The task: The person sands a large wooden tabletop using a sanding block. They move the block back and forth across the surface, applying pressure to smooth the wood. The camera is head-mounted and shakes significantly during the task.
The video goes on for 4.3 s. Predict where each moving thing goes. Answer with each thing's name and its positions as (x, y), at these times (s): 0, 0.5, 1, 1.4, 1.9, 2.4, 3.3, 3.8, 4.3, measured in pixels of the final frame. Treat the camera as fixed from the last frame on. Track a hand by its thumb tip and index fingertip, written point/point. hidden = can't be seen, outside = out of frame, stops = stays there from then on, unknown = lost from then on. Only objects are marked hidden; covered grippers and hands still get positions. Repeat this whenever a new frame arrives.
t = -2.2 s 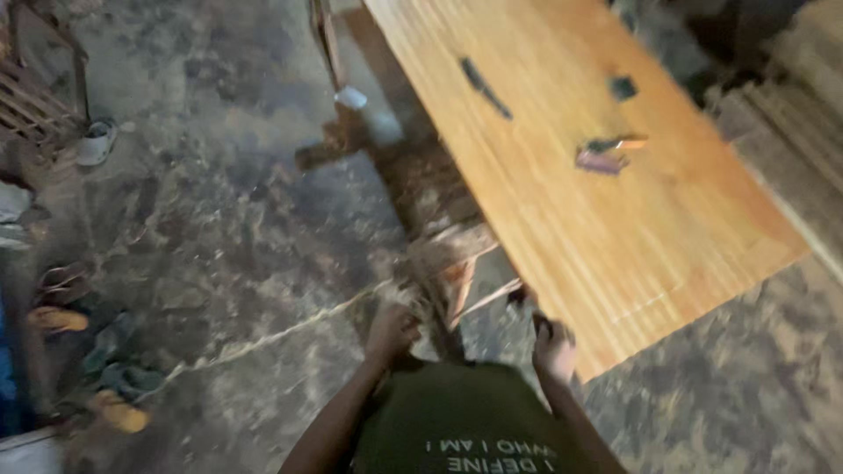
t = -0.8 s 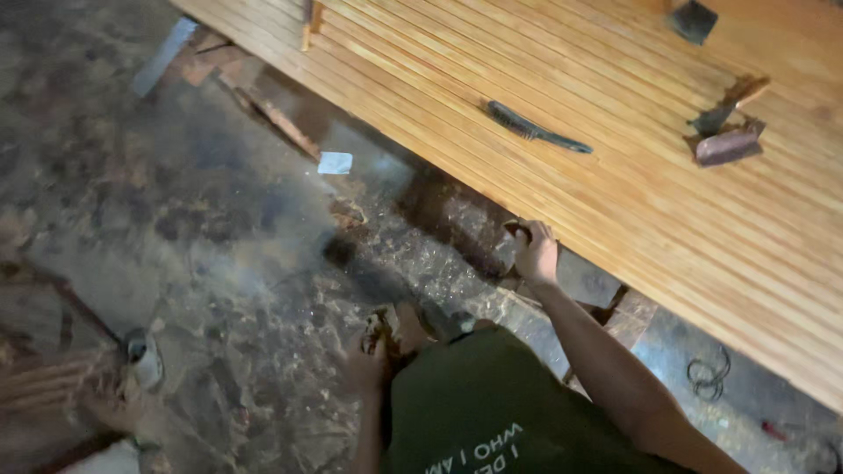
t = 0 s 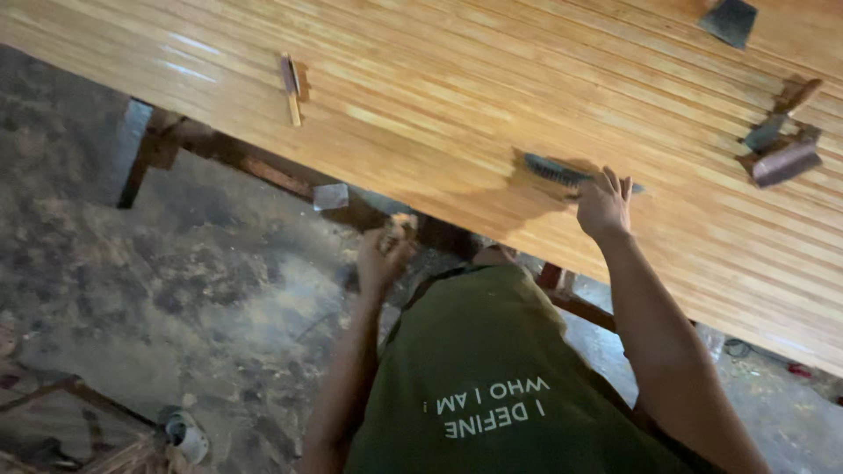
crumpled beige rag: (398, 229) (405, 210) (380, 165) (384, 166) stops
small folded sandpaper block: (581, 194) (616, 172) (524, 172) (512, 167) (524, 162) (497, 152) (482, 147) (503, 154) (489, 146)
black wire brush: (577, 175) (599, 134) (709, 87) stops
left hand: (407, 242)/(396, 236) (420, 212)/(408, 201) (389, 159)/(368, 142) (403, 166)/(375, 145) (407, 169)/(383, 151) stops
right hand: (579, 193)/(574, 184) (617, 167)/(619, 162) (518, 164)/(519, 159) (497, 160)/(514, 160) (498, 162)/(505, 154) (493, 161)/(510, 147) (475, 155)/(485, 135) (472, 153)/(488, 140) (464, 143)/(476, 133)

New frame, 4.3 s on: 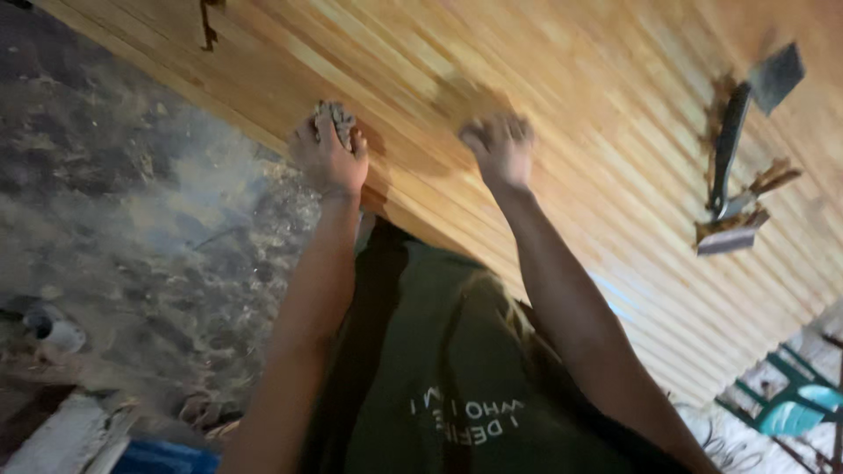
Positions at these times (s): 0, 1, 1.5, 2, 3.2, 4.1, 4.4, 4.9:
crumpled beige rag: (337, 124) (333, 127) (331, 127) (326, 124) (332, 131) (333, 133) (335, 132) (491, 169)
small folded sandpaper block: (474, 132) (470, 131) (499, 163) (512, 180) (500, 165) (510, 174) (474, 144) (573, 270)
left hand: (360, 130)/(326, 100) (353, 126)/(326, 101) (356, 129)/(319, 95) (349, 128)/(316, 99) (354, 130)/(323, 101) (356, 131)/(321, 106) (354, 124)/(321, 95) (520, 167)/(516, 170)
right hand: (445, 117)/(463, 108) (456, 135)/(476, 116) (471, 157)/(482, 148) (488, 167)/(506, 155) (481, 162)/(502, 149) (483, 161)/(509, 152) (455, 135)/(477, 132) (569, 252)/(574, 269)

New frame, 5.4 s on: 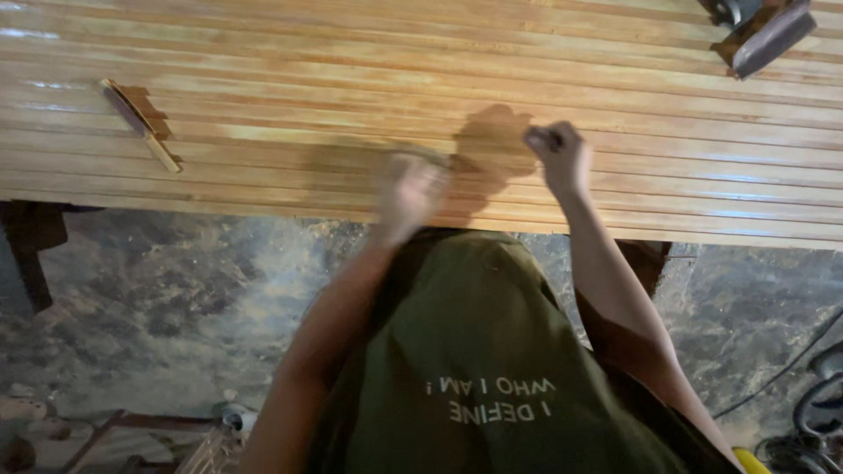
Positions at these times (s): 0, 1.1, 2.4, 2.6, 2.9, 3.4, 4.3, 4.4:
crumpled beige rag: (419, 161) (258, 178) (257, 175) stops
small folded sandpaper block: (543, 137) (445, 120) (461, 122) (435, 119) (438, 118) (446, 120) (449, 118) (423, 114)
left hand: (447, 171)/(444, 163) (269, 169)/(241, 171) (271, 165)/(230, 165) (275, 164)/(237, 168) (266, 163)/(237, 168) (270, 163)/(237, 165) (274, 152)/(237, 161) (281, 161)/(240, 160)
right hand: (521, 130)/(538, 133) (433, 121)/(447, 109) (431, 119)/(444, 109) (429, 121)/(442, 109) (435, 118)/(445, 106) (431, 119)/(442, 108) (420, 114)/(430, 103) (407, 113)/(417, 104)

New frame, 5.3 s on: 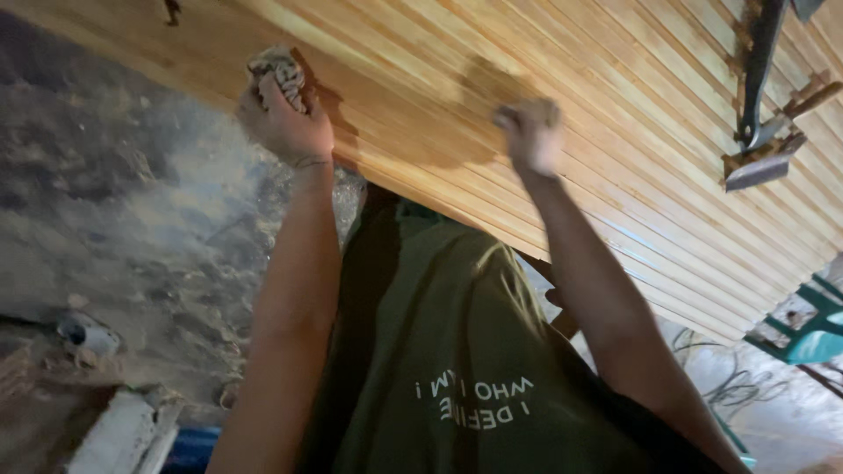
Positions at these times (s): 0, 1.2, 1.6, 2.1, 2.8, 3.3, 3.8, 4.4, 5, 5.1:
crumpled beige rag: (279, 76) (276, 81) (284, 84) (363, 79) (520, 238) (433, 132) (473, 149) stops
small folded sandpaper block: (510, 117) (496, 108) (462, 89) (630, 270) (537, 333) (591, 232) (631, 208) (600, 190) (612, 201) (617, 202)
left hand: (304, 70)/(264, 51) (289, 65)/(254, 57) (298, 67)/(257, 55) (383, 78)/(381, 52) (527, 261)/(526, 263) (424, 117)/(432, 110) (489, 152)/(478, 129) stops
right hand: (481, 99)/(489, 92) (476, 88)/(491, 89) (448, 71)/(463, 63) (628, 255)/(630, 266) (552, 323)/(549, 324) (582, 227)/(592, 232) (617, 202)/(638, 197) (588, 185)/(607, 187) (593, 198)/(622, 183) (591, 193)/(619, 179)

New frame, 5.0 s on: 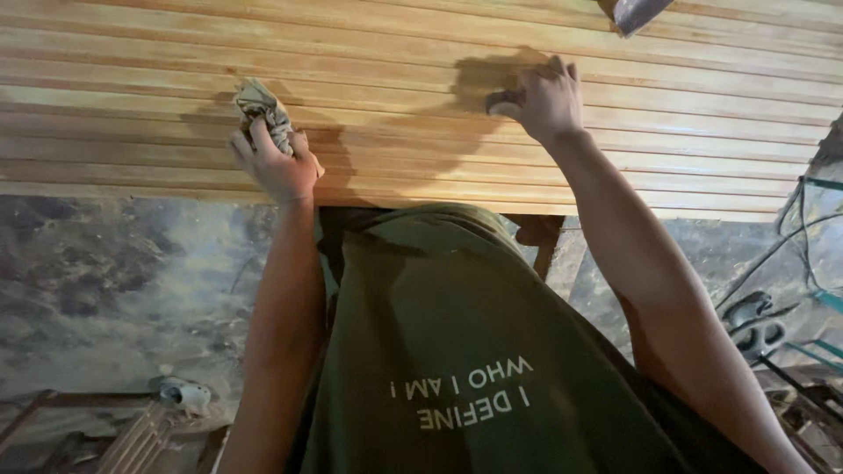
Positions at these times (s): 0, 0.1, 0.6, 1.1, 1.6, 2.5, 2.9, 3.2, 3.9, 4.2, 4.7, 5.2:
small folded sandpaper block: (506, 100) (507, 99) (478, 88) (457, 85) (476, 85) (511, 92) (498, 91) (451, 89) (509, 95) (511, 94) (498, 92) (445, 86)
right hand: (481, 108)/(508, 75) (471, 103)/(498, 72) (453, 97)/(491, 80) (450, 94)/(485, 67) (453, 95)/(489, 63) (466, 91)/(501, 62) (461, 99)/(492, 82) (442, 100)/(478, 82) (470, 101)/(510, 81) (473, 98)/(508, 71) (456, 92)/(499, 68) (404, 94)/(451, 75)

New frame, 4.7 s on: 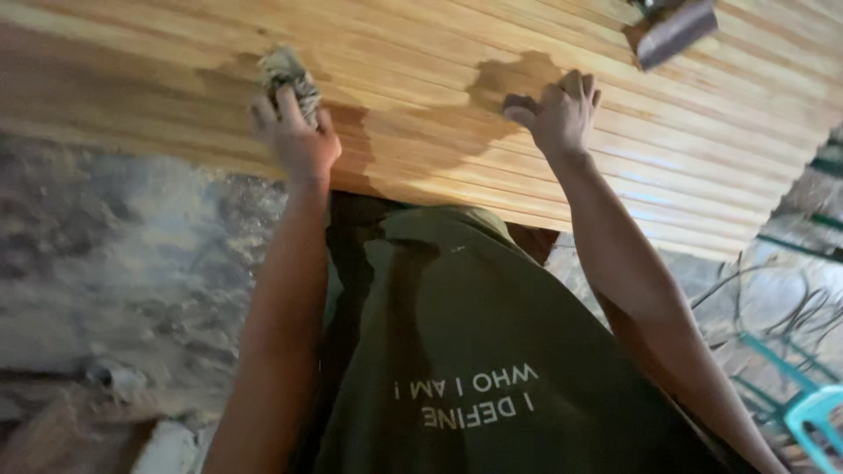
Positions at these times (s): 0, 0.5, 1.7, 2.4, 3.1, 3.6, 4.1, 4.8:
small folded sandpaper block: (522, 105) (475, 90) (406, 63) (345, 32) (360, 48) (333, 47) (368, 56) (446, 74)
right hand: (483, 98)/(527, 82) (434, 90)/(482, 81) (357, 63)/(415, 26) (334, 50)/(391, 26) (320, 55)/(367, 27) (314, 56)/(365, 40) (345, 63)/(393, 58) (405, 74)/(447, 43)

